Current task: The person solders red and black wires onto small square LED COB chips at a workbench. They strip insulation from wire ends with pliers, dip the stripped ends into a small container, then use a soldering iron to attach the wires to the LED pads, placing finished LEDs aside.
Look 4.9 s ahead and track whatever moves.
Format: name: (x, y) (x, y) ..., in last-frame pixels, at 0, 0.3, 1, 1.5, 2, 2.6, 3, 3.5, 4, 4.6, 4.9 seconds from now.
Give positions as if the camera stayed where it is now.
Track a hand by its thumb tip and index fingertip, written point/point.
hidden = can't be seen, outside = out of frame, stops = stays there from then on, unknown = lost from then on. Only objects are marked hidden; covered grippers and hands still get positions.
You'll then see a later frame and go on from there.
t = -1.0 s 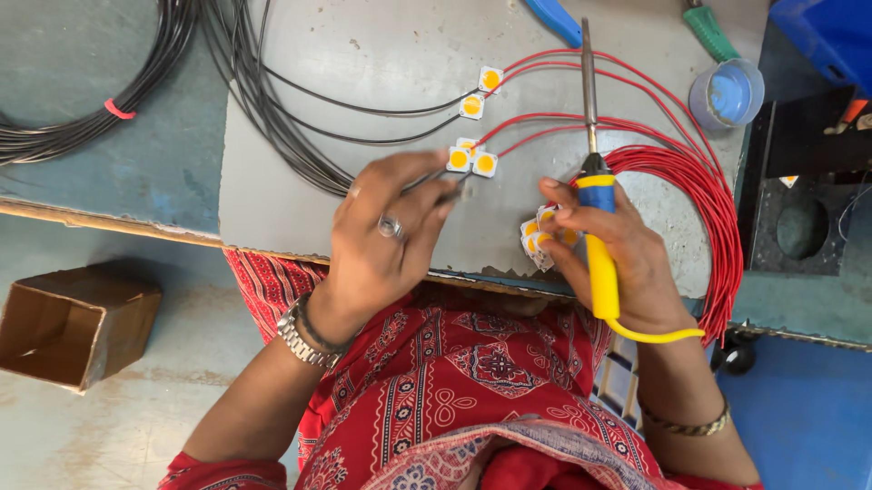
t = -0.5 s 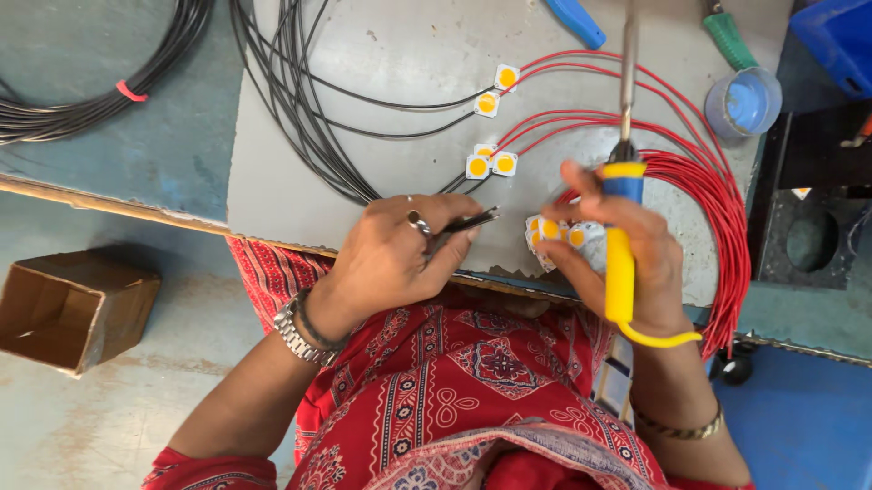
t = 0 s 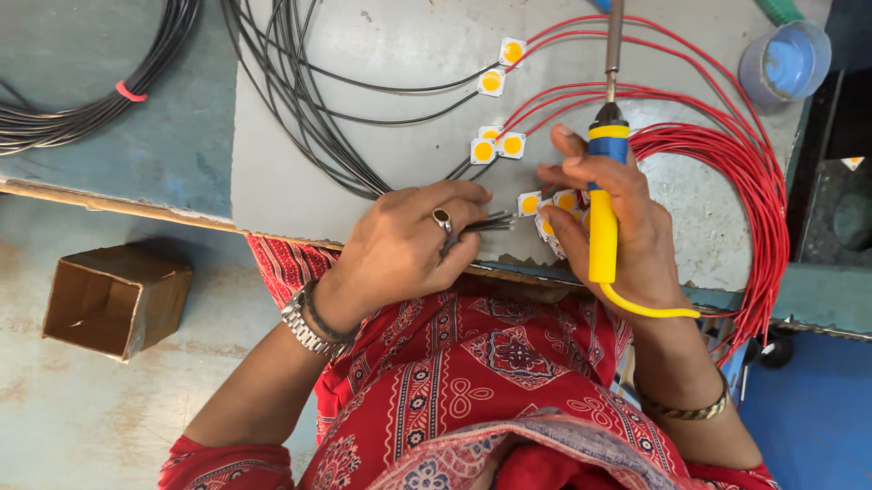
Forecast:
yellow and blue soldering iron: (608, 139) (600, 134) (604, 176) (736, 227) (705, 286) (682, 273) (702, 272) (709, 267) (655, 261) (639, 255) (692, 251)
bunch of loose black wires: (316, 125) (324, 128) (343, 140) (351, 149) (353, 153) (351, 153) (349, 150) (347, 144) (341, 119) (344, 129) (347, 132)
square LED chip with red wire: (530, 204) (531, 204) (537, 212) (536, 213) (535, 214) (536, 213) (535, 214) (535, 215) (511, 207) stops
left hand: (470, 232)/(472, 218) (490, 253)/(478, 237) (508, 253)/(497, 241) (512, 256)/(503, 243) (512, 254)/(507, 241) (510, 257)/(507, 242) (514, 258)/(506, 244) (515, 257)/(506, 236) (478, 225)/(491, 206) stops
right hand: (545, 210)/(577, 164) (536, 221)/(570, 159) (561, 240)/(574, 204) (721, 301)/(725, 273) (765, 296)/(756, 294) (714, 274)/(725, 273) (751, 269)/(745, 264) (760, 267)/(756, 263) (686, 256)/(690, 253) (675, 251)/(677, 247) (745, 260)/(740, 246)

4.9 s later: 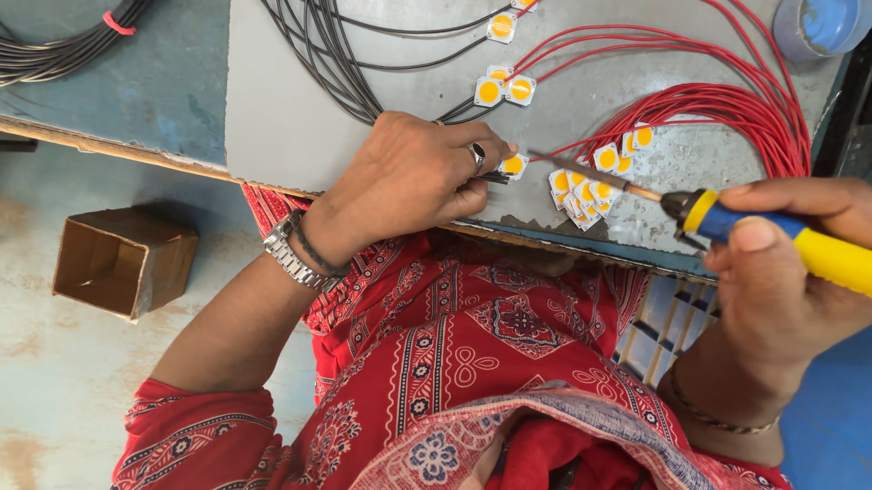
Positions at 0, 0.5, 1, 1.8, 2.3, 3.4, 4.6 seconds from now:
yellow and blue soldering iron: (700, 212) (606, 139) (595, 77) (586, 118) (601, 86) (805, 186) (675, 213)
bunch of loose black wires: (343, 75) (323, 67) (310, 58) (342, 95) (342, 94) (346, 88) (351, 90)
square LED chip with red wire: (514, 165) (513, 112) (528, 114) stops
square LED chip with red wire: hidden hidden (544, 147) (511, 182) (514, 158) (518, 159) (523, 157)
left hand: (480, 182)/(492, 162) (468, 142)/(468, 118) (475, 131)/(480, 99) (478, 184)/(484, 170) (475, 197)/(481, 176) (480, 193)/(489, 165) (478, 197)/(488, 178)
right hand: (756, 220)/(752, 207) (557, 219)/(577, 174) (529, 158)/(562, 116) (519, 197)/(551, 154) (516, 175)/(564, 122) (836, 266)/(846, 199) (718, 201)/(727, 202)

